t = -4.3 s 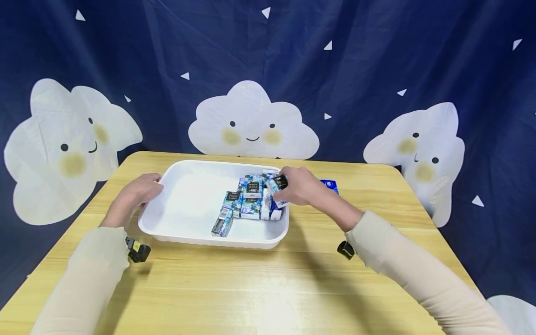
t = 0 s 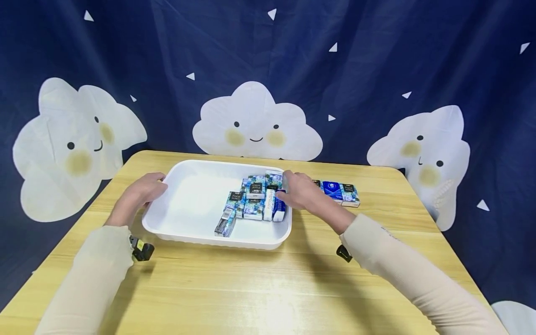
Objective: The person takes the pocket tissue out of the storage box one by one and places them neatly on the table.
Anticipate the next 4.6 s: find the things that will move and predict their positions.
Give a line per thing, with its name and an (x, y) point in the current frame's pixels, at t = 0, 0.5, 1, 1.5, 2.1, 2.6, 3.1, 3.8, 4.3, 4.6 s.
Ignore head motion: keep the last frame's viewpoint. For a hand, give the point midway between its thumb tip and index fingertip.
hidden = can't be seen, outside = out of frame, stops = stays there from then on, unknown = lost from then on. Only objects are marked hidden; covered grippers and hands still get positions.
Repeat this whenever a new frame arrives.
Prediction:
floral pocket tissue pack: (269, 205) (269, 205) (268, 207) (268, 204) (274, 192) (282, 195) (285, 195) (317, 184) (350, 185) (363, 191)
right hand: (279, 184) (266, 195) (264, 201) (266, 201) (274, 193) (287, 197) (291, 199) (324, 188) (355, 187) (367, 193)

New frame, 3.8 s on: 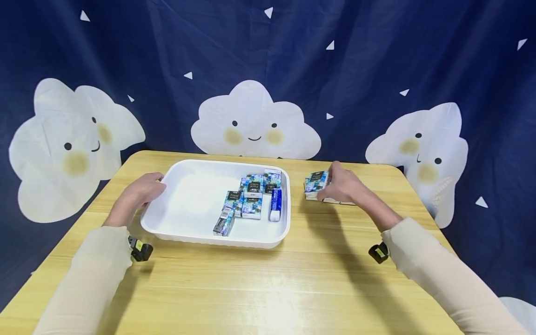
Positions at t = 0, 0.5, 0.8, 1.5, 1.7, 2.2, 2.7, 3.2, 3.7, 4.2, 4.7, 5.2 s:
floral pocket tissue pack: (316, 182) (349, 184) (361, 189) (379, 207) (377, 205) (377, 205) (370, 204) (369, 206) (369, 203) (366, 197) (364, 194) (364, 193)
right hand: (323, 186) (353, 185) (365, 192) (384, 202) (380, 201) (377, 198) (373, 200) (368, 201) (372, 203) (368, 197) (365, 193) (365, 193)

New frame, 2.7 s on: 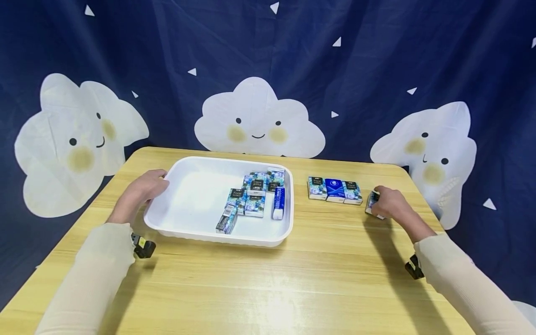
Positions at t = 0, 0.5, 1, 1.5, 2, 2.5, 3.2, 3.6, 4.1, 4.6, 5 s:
floral pocket tissue pack: (374, 204) (373, 206) (374, 203) (370, 197) (368, 194) stops
right hand: (378, 200) (373, 201) (376, 203) (373, 197) (370, 193) (369, 193) (344, 181) (310, 175) (280, 179) (271, 188) (271, 202)

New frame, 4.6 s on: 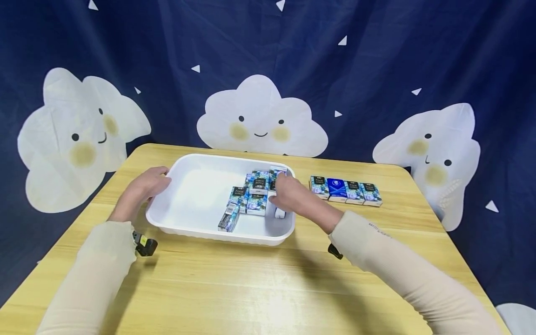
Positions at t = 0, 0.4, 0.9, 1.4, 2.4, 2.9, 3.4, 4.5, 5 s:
dark blue pocket tissue pack: (281, 205) (280, 205) (278, 202) (276, 201) (305, 180) (336, 179) (370, 185) (400, 201) (400, 201)
right hand: (274, 187) (274, 201) (274, 196) (270, 194) (307, 172) (342, 171) (378, 181) (409, 198) (407, 197)

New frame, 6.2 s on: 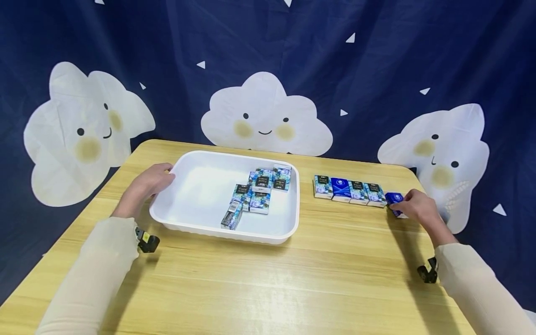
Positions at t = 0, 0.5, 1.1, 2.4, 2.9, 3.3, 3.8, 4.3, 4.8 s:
right hand: (399, 206) (404, 206) (400, 201) (399, 197) (379, 178) (350, 165) (302, 169) (263, 184) (237, 198)

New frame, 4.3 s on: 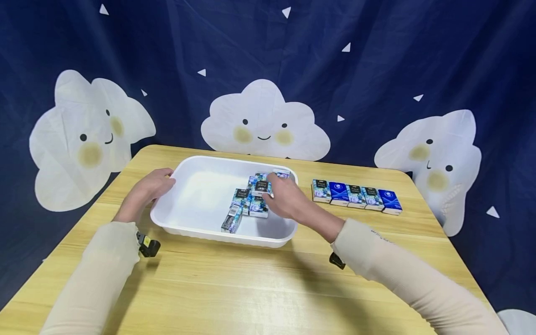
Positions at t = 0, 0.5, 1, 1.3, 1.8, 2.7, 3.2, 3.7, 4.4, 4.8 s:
floral pocket tissue pack: (232, 219) (232, 219) (232, 219) (232, 219) (231, 221) (241, 211) (255, 193) (277, 187) (306, 185) (314, 196)
right hand: (263, 187) (237, 201) (228, 211) (226, 213) (224, 216) (236, 206) (253, 188) (275, 177) (306, 176) (315, 186)

